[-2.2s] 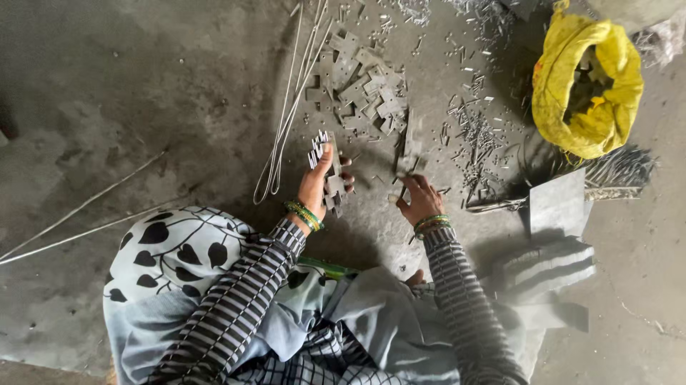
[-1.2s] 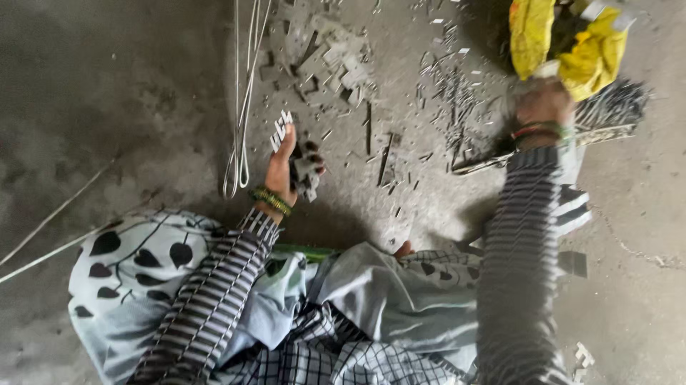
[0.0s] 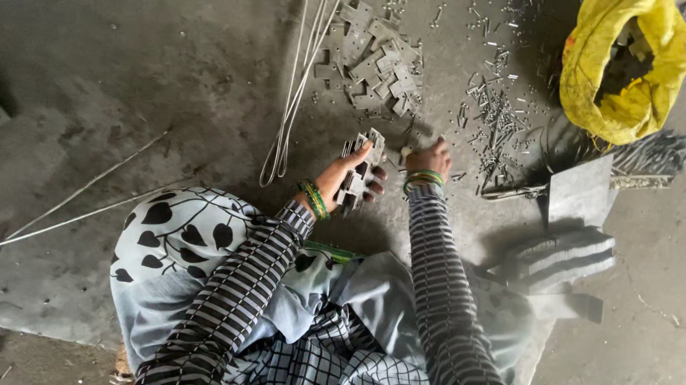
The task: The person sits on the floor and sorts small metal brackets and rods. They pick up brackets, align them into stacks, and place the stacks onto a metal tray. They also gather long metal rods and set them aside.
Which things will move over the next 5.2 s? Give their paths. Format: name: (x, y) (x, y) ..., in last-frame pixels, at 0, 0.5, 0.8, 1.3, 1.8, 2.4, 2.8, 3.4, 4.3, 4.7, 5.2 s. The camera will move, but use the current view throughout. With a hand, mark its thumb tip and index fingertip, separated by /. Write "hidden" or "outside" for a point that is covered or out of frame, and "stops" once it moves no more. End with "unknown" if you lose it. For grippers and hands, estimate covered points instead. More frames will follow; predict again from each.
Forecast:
stack of notched metal brackets: (360, 168) (323, 134) (318, 124) (321, 121) (329, 127) (342, 126) (339, 124) (339, 121) (329, 115) stops
pile of loose metal brackets: (375, 59) (375, 59) (364, 38) (385, 102) (389, 131) (361, 127) stops
left hand: (362, 145)/(379, 158) (331, 115)/(341, 118) (333, 108)/(337, 117) (332, 111)/(335, 110) (338, 108)/(350, 121) (340, 113)/(359, 118) (341, 115)/(362, 123) (343, 110)/(357, 109) (336, 105)/(347, 105) (334, 104)/(345, 104) (339, 100)/(349, 95)
right hand: (408, 150)/(446, 135) (361, 113)/(368, 94) (338, 50)/(364, 8) (372, 136)/(373, 95) (430, 162)/(437, 135) (391, 134)/(419, 124) (419, 131)/(420, 114) (426, 149)/(430, 136) (401, 160)/(411, 138) (381, 173)/(395, 151) (405, 144)/(416, 134)

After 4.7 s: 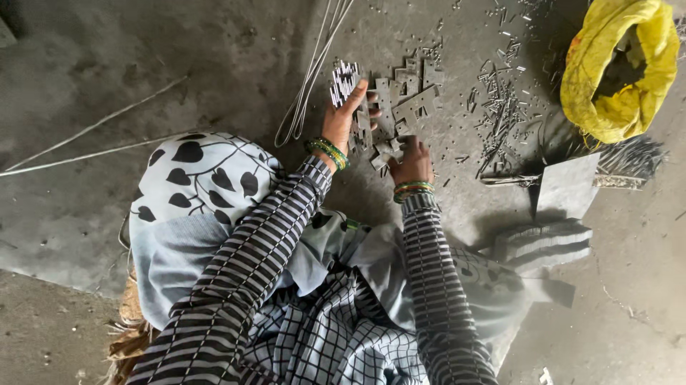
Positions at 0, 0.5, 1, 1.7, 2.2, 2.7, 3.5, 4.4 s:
stack of notched metal brackets: (348, 96) (351, 97) (357, 97) (352, 95) (355, 91) (355, 94) (367, 106) (365, 92)
left hand: (360, 87)/(366, 89) (364, 83)/(370, 80) (375, 101)/(382, 95) (363, 88)/(370, 84) (347, 81)/(368, 77) (365, 85)/(367, 81) (343, 90)/(384, 84) (355, 80)/(378, 76)
right hand: (387, 164)/(403, 143) (417, 137)/(428, 128) (410, 167)/(421, 158) (438, 122)/(440, 111) (387, 113)/(407, 98) (432, 123)/(441, 118) (415, 141)/(431, 132) (428, 112)/(446, 108)

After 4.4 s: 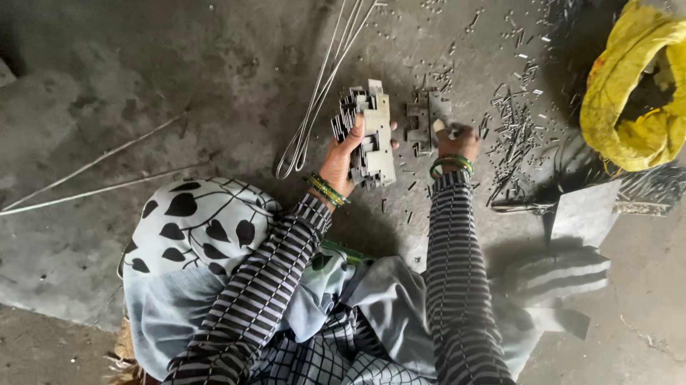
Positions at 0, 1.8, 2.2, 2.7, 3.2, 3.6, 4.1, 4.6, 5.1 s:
stack of notched metal brackets: (367, 133) (345, 138) (348, 143) (355, 148) (355, 150) (380, 171) (357, 198) (360, 188) (360, 180)
left hand: (355, 123)/(381, 113) (350, 135)/(357, 120) (333, 129)/(357, 120) (339, 127)/(365, 124) (350, 133)/(364, 138) (355, 154)/(388, 158) (330, 201)/(350, 169) (343, 200)/(355, 166) (333, 189)/(348, 159)
right hand: (435, 135)/(455, 131) (450, 173)/(447, 170) (406, 246)/(400, 233) (398, 198)/(392, 184) (498, 141)/(485, 140) (362, 204)/(402, 171) (365, 226)/(392, 193) (340, 206)/(391, 185) (360, 209)/(386, 183)

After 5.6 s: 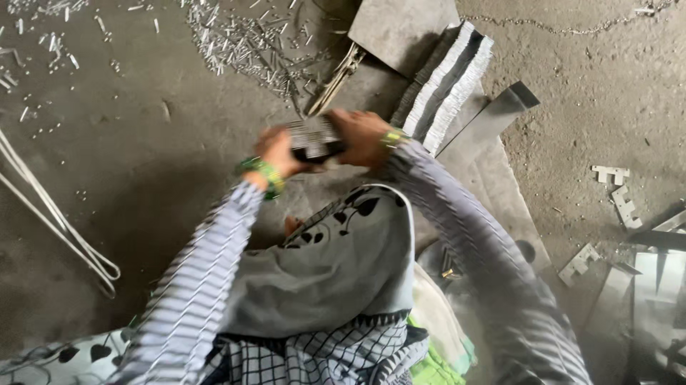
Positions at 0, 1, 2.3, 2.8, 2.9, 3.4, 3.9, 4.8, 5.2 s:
stack of notched metal brackets: (314, 139) (411, 154) (402, 149) hidden hidden hidden hidden hidden hidden
long bent metal rod: (45, 203) (45, 203) (45, 203) (45, 203) (45, 203) outside outside outside outside
V-shaped metal rod with hooked ends: (48, 225) (48, 225) (48, 225) (48, 225) (48, 225) outside outside outside outside
left hand: (324, 167)/(304, 142) (395, 122)/(383, 107) (392, 162)/(401, 137) (225, 168)/(211, 144) (150, 194)/(128, 173) (125, 211)/(73, 199) (90, 201)/(44, 184) (20, 188)/(15, 185) (19, 181)/outside
right hand: (336, 163)/(328, 122) (435, 157)/(452, 151) (392, 157)/(408, 143) (401, 140)/(418, 119) (395, 131)/(416, 105) (337, 63)/(352, 47) (315, 35)/(349, 36) (288, 84)/(303, 77) (166, 183)/(147, 167)

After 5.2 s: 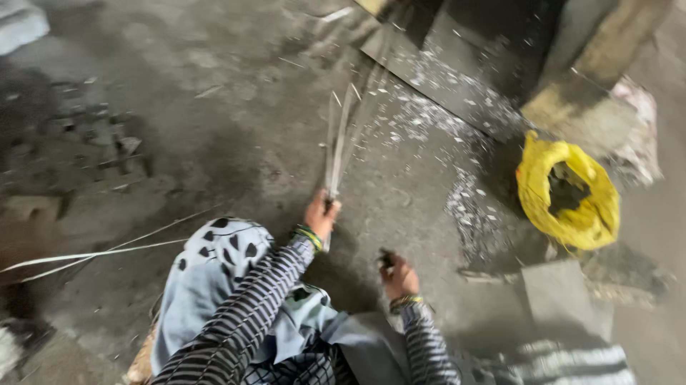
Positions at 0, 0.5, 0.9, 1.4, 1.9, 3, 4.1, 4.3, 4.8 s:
long bent metal rod: (354, 123) (354, 124) (357, 117) (355, 152) (384, 187) (452, 190) (430, 240) (441, 198) (439, 208)
V-shaped metal rod with hooked ends: (337, 150) (304, 164) (308, 159) (308, 181) stops
left hand: (337, 203)/(327, 194) (322, 206)/(303, 186) (335, 211)/(333, 196) (368, 249)/(363, 243) (358, 210)/(354, 209) (362, 214)/(359, 210) (359, 238)/(355, 231) (357, 237)/(353, 229) (350, 237)/(344, 220)
right hand: (383, 264)/(384, 250) (374, 272)/(377, 262) (382, 267)/(378, 254) (370, 231)/(364, 236) (392, 277)/(397, 260) (435, 286)/(429, 294) (423, 366)/(434, 350) (430, 365)/(440, 348) (420, 368)/(430, 353)

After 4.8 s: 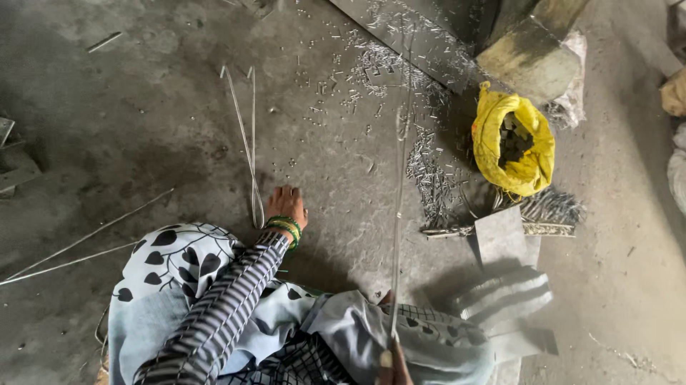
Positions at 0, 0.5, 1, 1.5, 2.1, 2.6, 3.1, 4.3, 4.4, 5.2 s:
long bent metal rod: (401, 176) (448, 46) outside outside outside (404, 88) (407, 107) (376, 125) (361, 116) (337, 95)
flat notched metal bracket: hidden hidden (370, 97) (370, 97) (370, 97) (370, 97) (370, 97) (370, 97) (370, 97) (370, 111)
left hand: (305, 210)/(297, 191) (287, 196)/(283, 170) (282, 207)/(278, 192) (278, 215)/(274, 201) (280, 213)/(276, 192) (285, 212)/(281, 188) (284, 200)/(279, 183) (315, 209)/(312, 209) (314, 196)/(315, 205) (321, 182)/(295, 169)
right hand: (390, 335)/(397, 317) (425, 143)/(425, 131) outside (415, 30)/(411, 37) (448, 35)/(443, 40) (381, 162)/(375, 162) (399, 185)/(403, 174) (351, 233)/(354, 220) (332, 215)/(338, 201) (366, 126)/(377, 108)

